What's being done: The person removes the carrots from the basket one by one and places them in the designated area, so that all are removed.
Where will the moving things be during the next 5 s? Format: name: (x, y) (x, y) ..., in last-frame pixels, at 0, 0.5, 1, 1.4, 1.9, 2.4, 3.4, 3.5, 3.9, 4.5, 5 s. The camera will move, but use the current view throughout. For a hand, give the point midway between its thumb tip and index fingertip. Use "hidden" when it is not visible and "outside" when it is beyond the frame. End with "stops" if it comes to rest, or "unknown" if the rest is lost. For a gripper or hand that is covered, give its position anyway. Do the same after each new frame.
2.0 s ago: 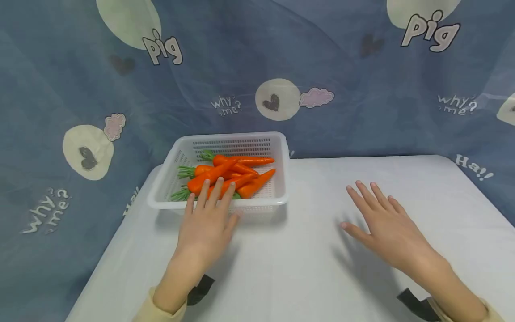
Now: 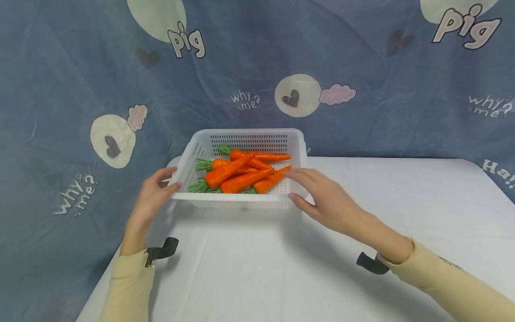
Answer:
orange carrot with green top: (227, 170) (227, 170) (227, 170) (227, 170) (227, 170) (227, 170) (223, 173) (223, 173) (225, 170) (231, 162) (238, 155)
right hand: (279, 186) (268, 174) (253, 174) (242, 166) (227, 159) (216, 161) (210, 177) (210, 177) (212, 174) (218, 163) (221, 155)

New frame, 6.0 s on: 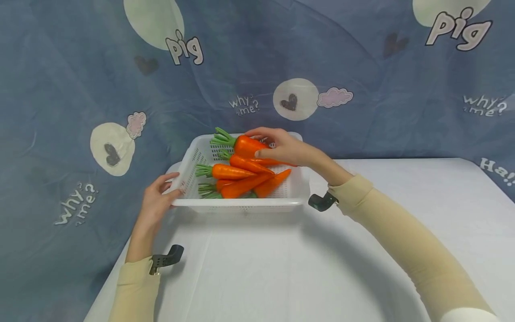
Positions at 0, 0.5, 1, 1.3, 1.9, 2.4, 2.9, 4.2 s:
orange carrot with green top: (258, 151) (268, 153) (286, 152) (295, 154) (315, 159) (326, 166) (331, 174) (326, 187)
right hand: (244, 147) (252, 148) (272, 140) (284, 141) (305, 145) (316, 150) (321, 157) (314, 172)

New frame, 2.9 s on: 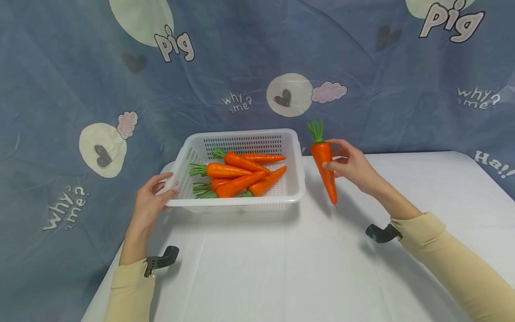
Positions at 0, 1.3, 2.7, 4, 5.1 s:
orange carrot with green top: (326, 170) (321, 183) stops
right hand: (316, 153) (310, 169) (310, 172) (315, 168) (288, 165)

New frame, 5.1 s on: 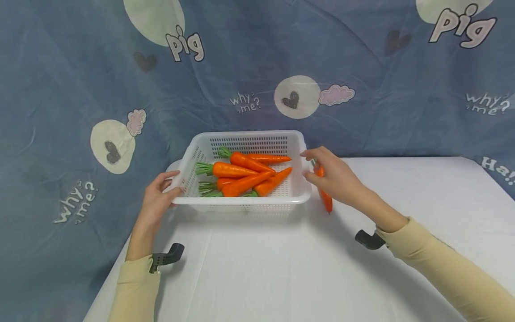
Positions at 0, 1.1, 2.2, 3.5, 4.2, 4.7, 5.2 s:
orange carrot with green top: (244, 184) (244, 184) (244, 184) (240, 185) (240, 185) (243, 176) (245, 171)
right hand: (295, 166) (253, 174) (233, 175) (227, 186) (227, 186) (226, 174) (227, 171)

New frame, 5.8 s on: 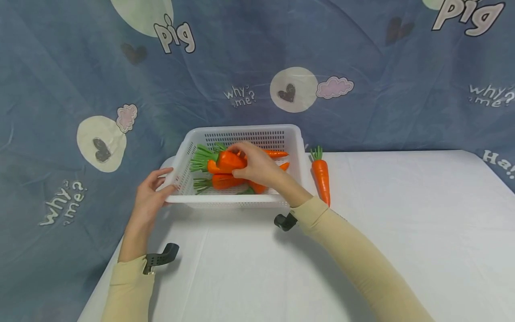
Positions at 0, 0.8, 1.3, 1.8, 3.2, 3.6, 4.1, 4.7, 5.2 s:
orange carrot with green top: (241, 165) (242, 159) (243, 152) (246, 149) (276, 152) (290, 151) (307, 152) (322, 154) (332, 163)
right hand: (223, 163) (225, 149) (227, 141) (232, 136) (263, 137) (276, 136) (294, 137) (311, 141) (322, 148)

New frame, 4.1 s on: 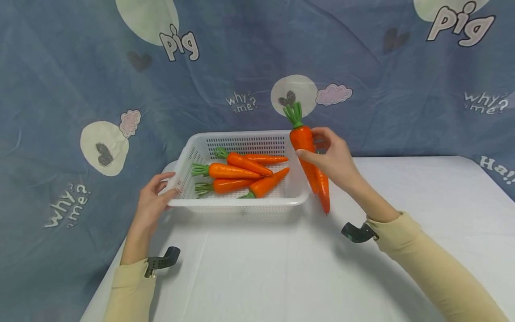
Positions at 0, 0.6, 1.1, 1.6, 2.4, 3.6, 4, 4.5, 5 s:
orange carrot with green top: (307, 157) (322, 159) (332, 167) (337, 173) (343, 181) (340, 186) (337, 187) stops
right hand: (295, 142) (311, 146) (322, 153) (326, 156) (330, 166) (328, 174) (327, 173) (331, 168) (326, 160)

